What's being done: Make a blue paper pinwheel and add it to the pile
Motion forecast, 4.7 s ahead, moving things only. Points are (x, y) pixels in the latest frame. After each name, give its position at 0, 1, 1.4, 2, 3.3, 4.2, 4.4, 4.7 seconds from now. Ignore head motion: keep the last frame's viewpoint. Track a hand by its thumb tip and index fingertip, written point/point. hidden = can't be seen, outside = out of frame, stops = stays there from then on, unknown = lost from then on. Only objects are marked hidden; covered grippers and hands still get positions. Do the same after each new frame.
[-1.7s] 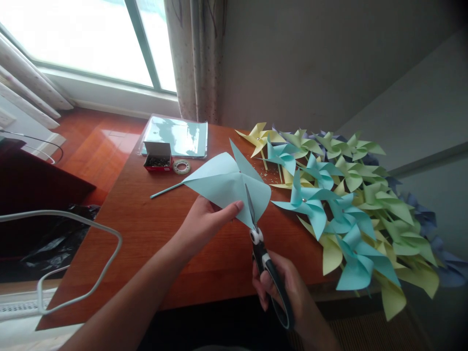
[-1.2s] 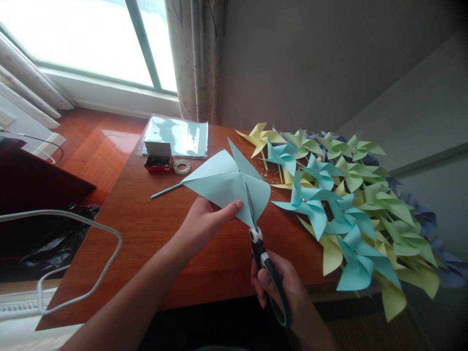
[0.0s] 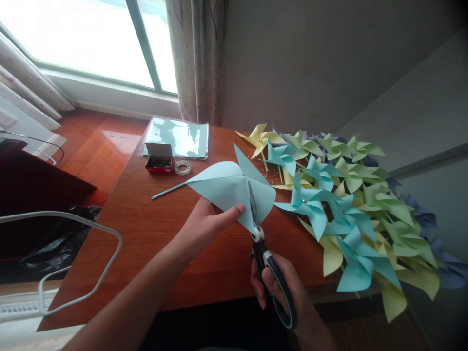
light blue paper square: (238, 186) (241, 188) (241, 188) (243, 187) (245, 220) (248, 222) (254, 203) (261, 195)
black and white scissors: (260, 245) (261, 241) (260, 241) (260, 241) (327, 207) (312, 207) (324, 207) (330, 206)
left hand: (251, 205)/(247, 201) (252, 215)/(255, 208) (253, 212)/(255, 208) (255, 215)/(252, 199) (237, 235)/(244, 215) (240, 223)/(247, 214) (210, 176)/(247, 205) (253, 218)/(252, 207)
right hand: (261, 265)/(255, 278) (257, 258)/(252, 270) (255, 257)/(252, 270) (257, 261)/(250, 271) (307, 228)/(300, 225) (282, 223)/(285, 219) (288, 218)/(294, 213) (289, 211)/(297, 210)

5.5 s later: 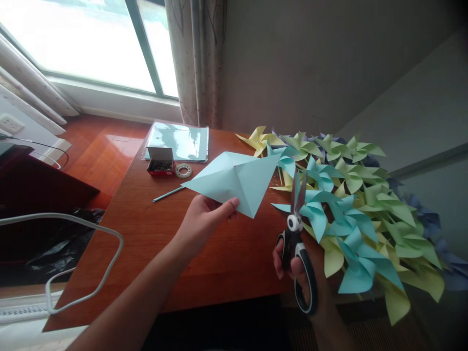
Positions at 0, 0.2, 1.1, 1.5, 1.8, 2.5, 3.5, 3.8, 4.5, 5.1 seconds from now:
black and white scissors: (294, 234) (282, 250) (264, 249) stops
right hand: (292, 256)/(279, 258) (282, 273)/(275, 280) (264, 272)/(258, 276) (264, 272)/(258, 276) (263, 272)/(257, 276) (263, 271)/(257, 277) (264, 273)/(258, 278) (264, 272)/(261, 279) stops

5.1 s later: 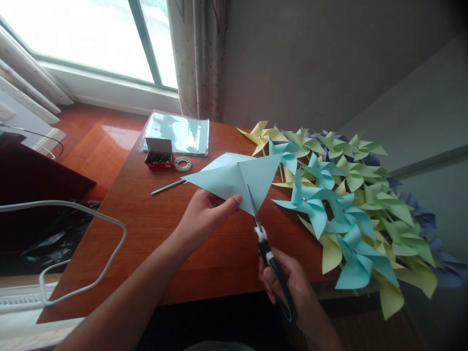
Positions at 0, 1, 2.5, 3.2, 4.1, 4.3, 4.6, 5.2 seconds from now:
light blue paper square: (235, 177) (236, 178) (243, 186) (243, 185) (244, 184) (245, 186) (247, 190) (248, 187)
left hand: (245, 200)/(239, 207) (245, 201)/(240, 206) (253, 208)/(248, 211) (253, 207)/(247, 208) (252, 206)/(248, 206) (252, 208)/(249, 206) (256, 213)/(258, 212) (253, 213)/(252, 212)
right hand: (262, 266)/(262, 276) (261, 266)/(264, 277) (265, 263)/(259, 273) (260, 260)/(258, 272) (260, 260)/(261, 271) (261, 262)/(259, 273) (265, 258)/(259, 270) (262, 254)/(258, 269)

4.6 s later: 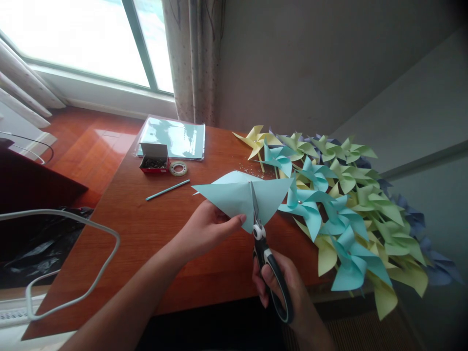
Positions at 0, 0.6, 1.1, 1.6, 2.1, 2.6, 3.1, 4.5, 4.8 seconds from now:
light blue paper square: (244, 195) (244, 192) (244, 190) (245, 191) (244, 190) (213, 178) (215, 179) (238, 207) (229, 212)
black and white scissors: (261, 243) (260, 241) (261, 241) (260, 241) (260, 241) (267, 256) (267, 228) (268, 240) (268, 240)
left hand: (252, 218)/(254, 216) (249, 218)/(248, 217) (250, 218)/(250, 214) (250, 218)/(251, 214) (251, 218)/(251, 210) (222, 190)/(220, 199) (225, 191)/(221, 201) (236, 236)/(239, 225) (221, 245)/(220, 243)
right hand: (261, 263)/(257, 275) (259, 259)/(256, 274) (256, 259)/(254, 272) (258, 259)/(255, 272) (255, 264)/(254, 273) (260, 282)/(266, 282) (269, 245)/(274, 236) (297, 177)/(263, 189) (255, 188)/(255, 179)

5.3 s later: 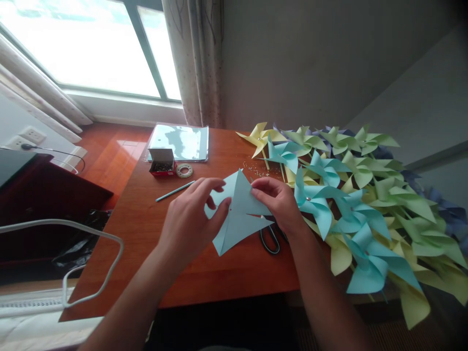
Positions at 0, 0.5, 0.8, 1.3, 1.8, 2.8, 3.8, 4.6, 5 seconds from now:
light blue paper square: (233, 214) (233, 222) (235, 227) (235, 225) (236, 224) (236, 228) (236, 229) (234, 228) (236, 225)
left hand: (226, 200)/(223, 192) (244, 192)/(244, 193) (246, 196)/(249, 196) (250, 192)/(248, 194) (251, 196)/(249, 195) (254, 198)/(251, 197) (249, 195)/(249, 198) (244, 193)/(245, 195) (248, 194)/(247, 196)
right hand: (250, 192)/(252, 187) (251, 190)/(251, 184) (251, 192)/(249, 191) (253, 191)/(249, 194) (252, 192)/(250, 193) (251, 193)/(251, 192) (251, 193)/(251, 195) (249, 196)/(246, 194) (251, 192)/(249, 191)

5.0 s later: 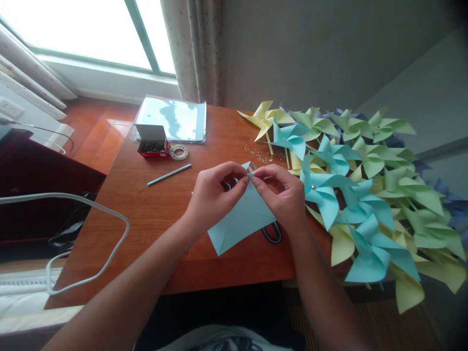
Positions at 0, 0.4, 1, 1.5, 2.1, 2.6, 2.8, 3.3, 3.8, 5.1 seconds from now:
light blue paper square: (235, 214) (236, 214) (234, 213) (236, 212) (239, 220) (241, 223) (241, 222) (235, 222) stops
black and white scissors: (270, 227) (270, 227) (270, 227) (270, 227) (270, 227) (270, 227) (270, 227) (270, 227) (271, 199) (277, 200)
left hand: (250, 181)/(249, 183) (247, 176)/(245, 178) (243, 175)/(242, 177) (243, 174)/(244, 177) (251, 179)/(250, 185) (257, 184)/(253, 188) (258, 184)/(254, 188) (253, 181)/(250, 185) (253, 178)/(248, 184) (252, 184)/(254, 187)
right hand: (254, 179)/(252, 177) (251, 180)/(251, 180) (252, 182)/(243, 174) (251, 183)/(242, 174) (256, 176)/(255, 176) (256, 178)/(255, 180) (256, 178)/(255, 181) (275, 179)/(269, 174) (272, 218)/(277, 200) (273, 216)/(275, 190)

